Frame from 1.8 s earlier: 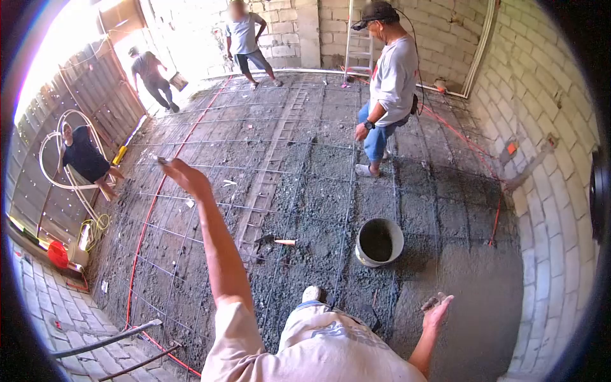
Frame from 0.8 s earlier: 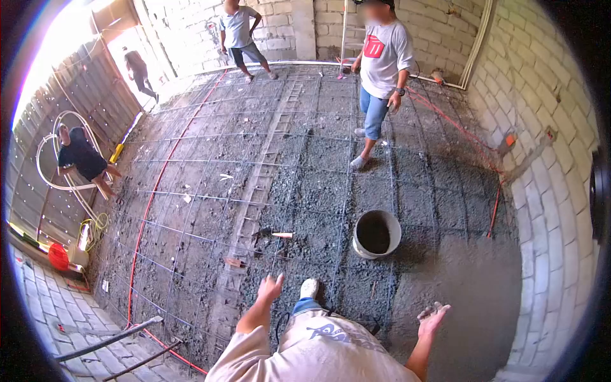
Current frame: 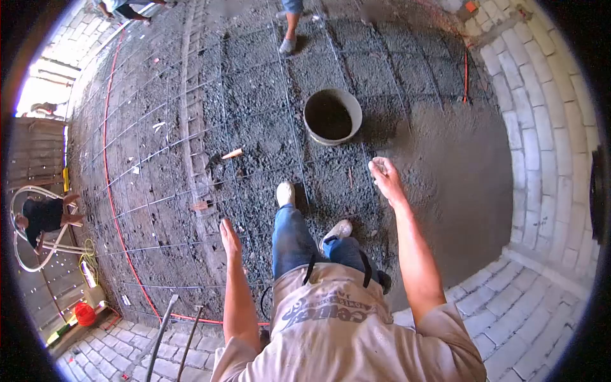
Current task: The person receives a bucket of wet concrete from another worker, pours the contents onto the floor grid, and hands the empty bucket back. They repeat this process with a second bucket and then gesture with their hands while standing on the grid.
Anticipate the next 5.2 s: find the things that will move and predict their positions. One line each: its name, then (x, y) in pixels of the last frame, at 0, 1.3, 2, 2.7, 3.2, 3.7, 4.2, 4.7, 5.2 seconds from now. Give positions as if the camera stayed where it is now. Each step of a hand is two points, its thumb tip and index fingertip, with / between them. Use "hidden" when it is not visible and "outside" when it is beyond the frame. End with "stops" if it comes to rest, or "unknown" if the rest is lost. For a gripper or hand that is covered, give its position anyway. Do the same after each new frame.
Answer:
gray bucket with yellow label: (332, 117) (316, 103) (325, 130) (370, 215) (381, 221) (398, 228) (408, 230) (413, 227) (436, 238)
left hand: (228, 222)/(223, 217) (219, 196)/(220, 204) (286, 177)/(290, 183) (321, 220)/(322, 226) (339, 225)/(335, 232) (358, 229)/(354, 235) (382, 242)/(378, 247) (379, 227)/(370, 220) (427, 233)/(428, 221)
right hand: (371, 164)/(373, 162) (333, 118)/(332, 126) (346, 147)/(348, 147) (379, 225)/(373, 225) (390, 231)/(391, 235) (400, 236)/(412, 234) (409, 238)/(416, 238) (420, 231)/(420, 234) (437, 259)/(431, 258)

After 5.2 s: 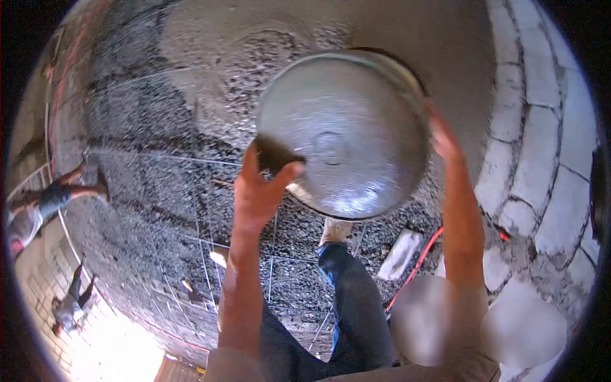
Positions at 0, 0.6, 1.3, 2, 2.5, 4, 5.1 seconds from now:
gray bucket with yellow label: (342, 134) (360, 139) (75, 355) (108, 298) (111, 313) (120, 358) (120, 358)
left hand: (299, 169)/(271, 145) (277, 199)/(203, 147) (127, 305)/(129, 275) (200, 343)/(206, 339) (243, 354)/(252, 355) outside (251, 380)/(261, 374)
right hand: (428, 106)/(421, 108) (449, 148)/(437, 143) (105, 126)/(149, 91) (111, 297)/(104, 297) (123, 305)/(117, 304) (166, 281)/(167, 254) (243, 333)/(254, 309)

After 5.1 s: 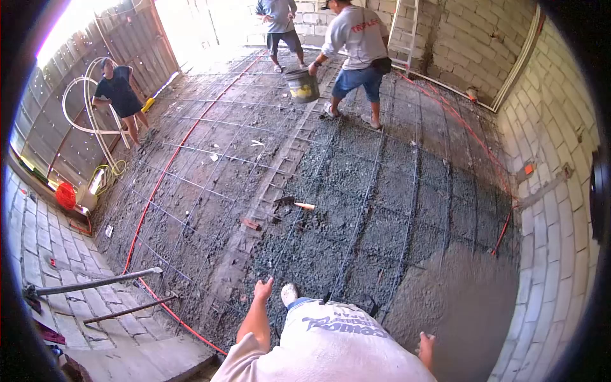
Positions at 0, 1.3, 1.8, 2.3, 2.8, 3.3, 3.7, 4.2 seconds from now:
left hand: (272, 278)/(263, 281) (266, 285)/(255, 287) (356, 238)/(347, 216) (252, 311)/(248, 311) (275, 267)/(262, 266) (262, 311)/(253, 314) (281, 273)/(267, 268) (327, 258)/(313, 229)
right hand: (422, 333)/(425, 335) (420, 321)/(424, 323) (391, 248)/(402, 235) (397, 349)/(401, 351) (419, 297)/(422, 298) (415, 312)/(418, 314) (409, 293)/(413, 291) (373, 261)/(384, 240)

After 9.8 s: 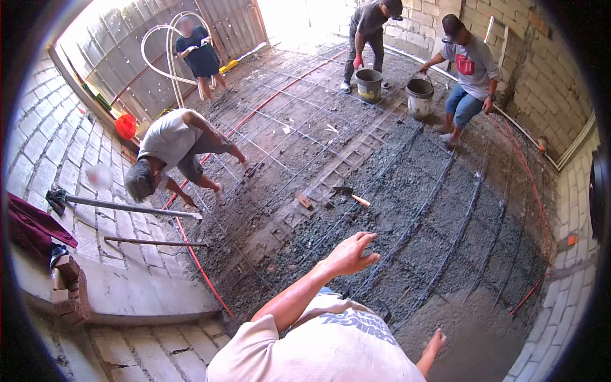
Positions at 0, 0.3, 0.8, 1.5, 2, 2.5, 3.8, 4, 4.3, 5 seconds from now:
right hand: (440, 329)/(440, 331) (443, 318)/(444, 319) (435, 294)/(441, 290) (406, 196)/(423, 181) (428, 260)/(439, 252) (444, 302)/(452, 296) (480, 238)/(487, 240) (478, 214)/(486, 215) (474, 157)/(480, 150) (471, 136)/(479, 131)

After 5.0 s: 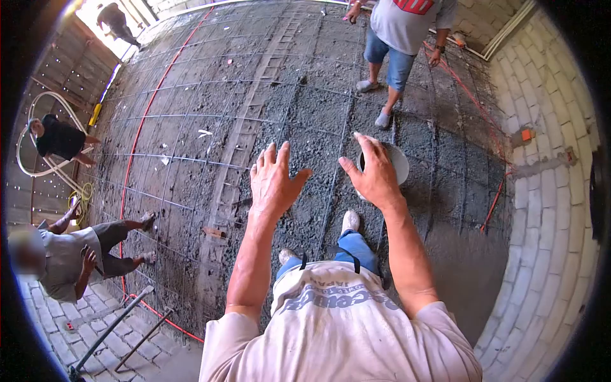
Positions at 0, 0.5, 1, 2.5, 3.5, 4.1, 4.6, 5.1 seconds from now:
white bucket with rope handle: (390, 166) (390, 166) (390, 166) (390, 166) (380, 170) (363, 176) (314, 237) (323, 260)
left hand: (306, 172)/(283, 143) (304, 172)/(282, 141) (303, 168)/(280, 135) (310, 179)/(288, 158) (282, 256)/(265, 261) (249, 262)/(248, 265) (265, 255)/(272, 257) (270, 259)/(277, 263)
right hand: (345, 160)/(361, 135) (344, 159)/(362, 133) (343, 160)/(364, 133) (378, 142)/(388, 133) (378, 146)/(382, 152) (372, 163)/(379, 170) (313, 247)/(322, 254) (324, 295)/(338, 293)

